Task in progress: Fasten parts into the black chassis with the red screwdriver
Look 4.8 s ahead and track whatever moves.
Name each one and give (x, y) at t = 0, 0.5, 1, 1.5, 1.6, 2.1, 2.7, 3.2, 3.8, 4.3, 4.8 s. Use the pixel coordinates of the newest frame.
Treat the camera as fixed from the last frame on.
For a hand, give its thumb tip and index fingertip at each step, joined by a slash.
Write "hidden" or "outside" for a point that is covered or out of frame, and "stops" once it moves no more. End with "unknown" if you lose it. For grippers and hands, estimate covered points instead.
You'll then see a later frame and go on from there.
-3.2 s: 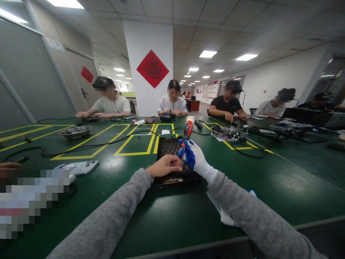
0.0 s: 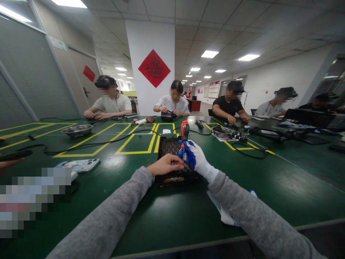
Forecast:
red and black screwdriver: (184, 141) (185, 141) (185, 141) (189, 138) (189, 136) (150, 139) (151, 152) stops
black chassis: (176, 161) (176, 161) (176, 161) (176, 161) (176, 161) (176, 160) (176, 159) (176, 158) (231, 149) (248, 157) (249, 158)
left hand: (184, 168)/(185, 168) (184, 168)/(185, 169) (184, 169)/(184, 169) (184, 163)/(181, 166) (182, 156)/(179, 164) (153, 144)/(157, 147) (153, 156)/(149, 161) (155, 157)/(149, 164) stops
right hand: (187, 142)/(182, 143) (187, 142)/(183, 141) (187, 142)/(183, 141) (189, 139)/(184, 139) (189, 140)/(184, 138) (186, 143)/(193, 148) (189, 157)/(193, 158) (193, 155)/(194, 157) (247, 147)/(246, 151) (265, 156)/(264, 159) (260, 166)/(260, 164)

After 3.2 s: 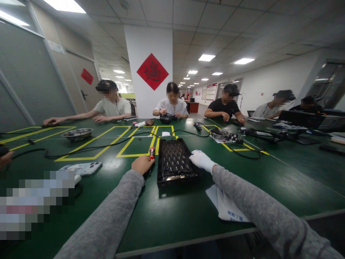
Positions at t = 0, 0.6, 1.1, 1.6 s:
black chassis: (176, 160) (227, 151) (243, 158) (244, 159)
right hand: (192, 157)/(193, 159) (242, 149)/(241, 152) (259, 157)/(257, 160) (253, 166)/(254, 165)

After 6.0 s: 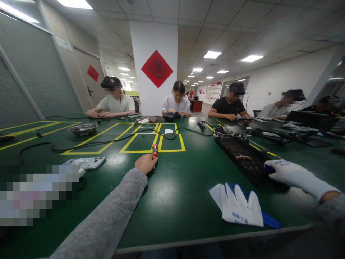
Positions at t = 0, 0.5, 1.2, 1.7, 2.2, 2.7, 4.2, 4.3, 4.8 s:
red and black screwdriver: (155, 153) (154, 154) (154, 153) (155, 153) (154, 153) (153, 154) (202, 148) stops
black chassis: (247, 161) (247, 161) (247, 160) (225, 161) (202, 161) (177, 162) (179, 164) (178, 162) (178, 159)
left hand: (158, 158)/(154, 164) (159, 158)/(154, 164) (158, 158)/(154, 164) (158, 156)/(154, 163) (157, 156)/(153, 162) (156, 156)/(153, 162) (163, 157)/(164, 147) (162, 156)/(161, 144) (162, 153)/(159, 138)

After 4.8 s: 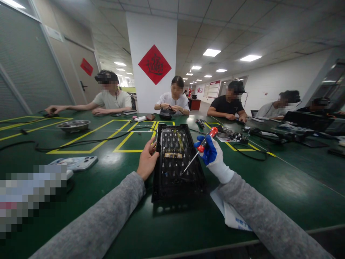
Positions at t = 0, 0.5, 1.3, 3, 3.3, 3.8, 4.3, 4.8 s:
red and black screwdriver: (202, 147) (196, 151) (196, 147) hidden (197, 151) (195, 152) (194, 154) (193, 149)
left hand: (159, 154)/(156, 137) (159, 156)/(159, 141) (163, 155)/(164, 148) (169, 158)/(169, 163) (169, 158)/(169, 164) (164, 155)/(168, 154) (158, 155)/(158, 150) (161, 154)/(162, 148)
right hand: (208, 138)/(201, 138) (198, 145)/(193, 143) (204, 141)/(198, 141) unknown

